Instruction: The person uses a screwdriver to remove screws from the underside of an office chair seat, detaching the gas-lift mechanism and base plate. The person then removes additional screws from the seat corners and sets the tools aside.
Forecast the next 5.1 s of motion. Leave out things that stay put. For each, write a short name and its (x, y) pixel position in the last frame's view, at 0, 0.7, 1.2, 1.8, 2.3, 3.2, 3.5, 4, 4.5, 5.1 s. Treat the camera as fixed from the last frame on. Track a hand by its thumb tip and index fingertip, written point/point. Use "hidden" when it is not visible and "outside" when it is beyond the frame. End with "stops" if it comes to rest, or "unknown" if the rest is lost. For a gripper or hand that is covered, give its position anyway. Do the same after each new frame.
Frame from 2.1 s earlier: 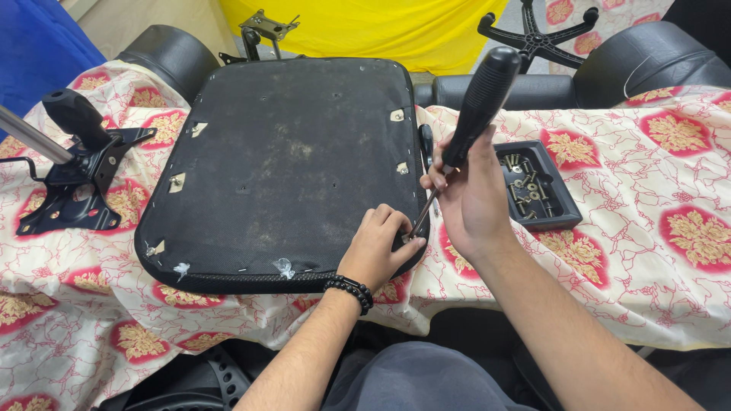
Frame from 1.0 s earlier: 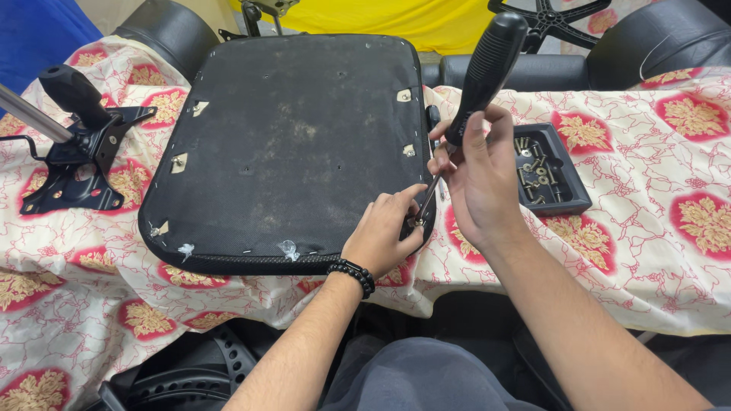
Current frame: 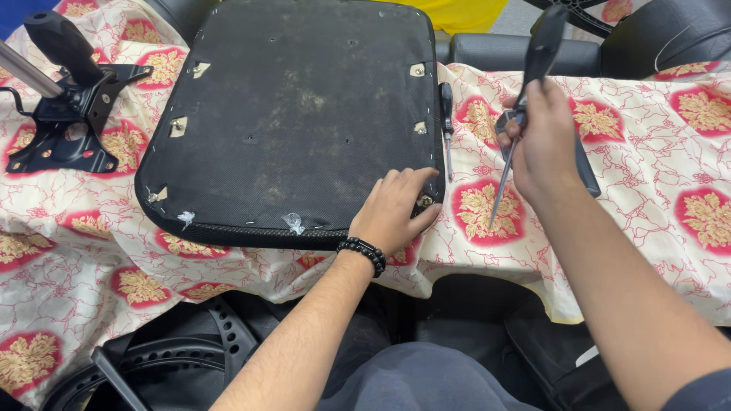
large black-handled screwdriver: (522, 108) (471, 137) (471, 144) stops
left hand: (435, 208)/(434, 173) (428, 195)/(426, 177) (402, 182)/(406, 170) (403, 184)/(408, 171) (405, 184)/(410, 173) (404, 184)/(410, 174) (407, 181)/(412, 175) (406, 179)/(408, 173) (404, 184)/(407, 173) (399, 185)/(402, 174)
right hand: (534, 84)/(526, 80) (472, 140)/(473, 126) (423, 212)/(426, 195) (418, 212)/(432, 196) (423, 217)/(424, 193) (422, 213)/(431, 196) (422, 214)/(434, 196) (428, 221)/(425, 204) (426, 218)/(426, 196) (419, 219)/(420, 196)

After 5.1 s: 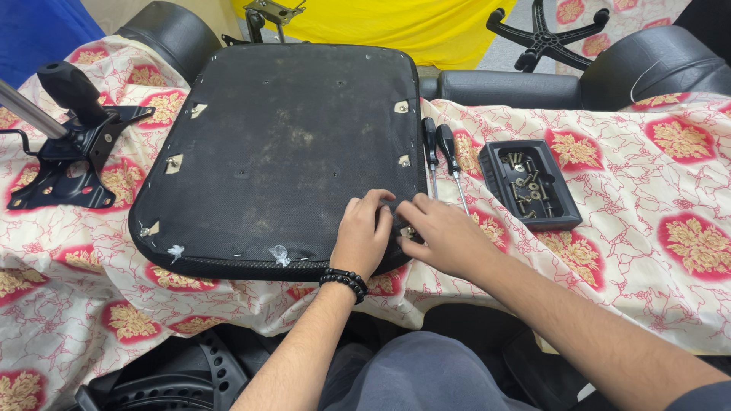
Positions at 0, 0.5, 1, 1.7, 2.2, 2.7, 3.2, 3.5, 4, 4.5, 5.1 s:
large black-handled screwdriver: (455, 170) (455, 170) (455, 170) (455, 170) (455, 170) (455, 170) (455, 170) (455, 170) (456, 157) (487, 73) (460, 72)
left hand: (385, 209)/(388, 198) (384, 209)/(388, 199) (385, 209)/(388, 200) (382, 209)/(386, 200) (379, 207)/(384, 199) (382, 206)/(385, 199) (385, 207)/(388, 200) (387, 207)/(390, 200) (390, 198)/(390, 187) (391, 164)/(394, 154) (403, 163)/(404, 157)
right hand: (405, 242)/(406, 219) (407, 244)/(402, 224) (410, 245)/(406, 229) (404, 238)/(410, 217) (406, 241)/(401, 224) (415, 233)/(408, 218) (528, 180)/(530, 170) (472, 180)/(473, 175) (451, 174)/(453, 177) (458, 112)/(470, 109) (443, 120)/(447, 113)

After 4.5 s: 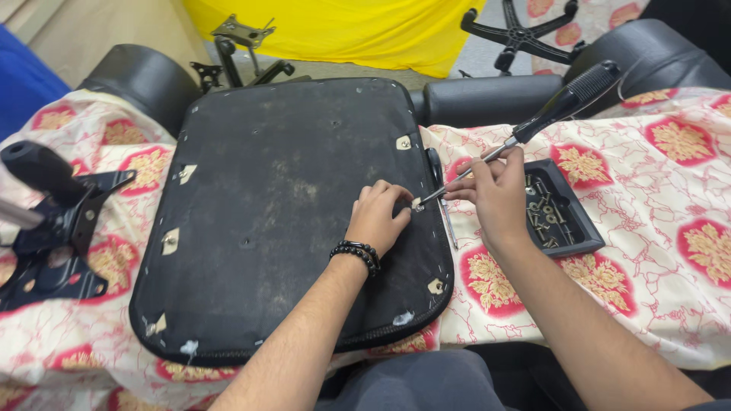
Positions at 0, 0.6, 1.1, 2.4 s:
large black-handled screwdriver: (516, 138) (480, 136) (465, 133) (436, 103)
left hand: (408, 213)/(409, 201) (420, 210)/(420, 203) (428, 209)/(423, 199) (428, 203)/(423, 195)
right hand: (476, 160)/(487, 156) (461, 170)/(465, 163) (441, 168)/(442, 161) (437, 134)/(424, 124)

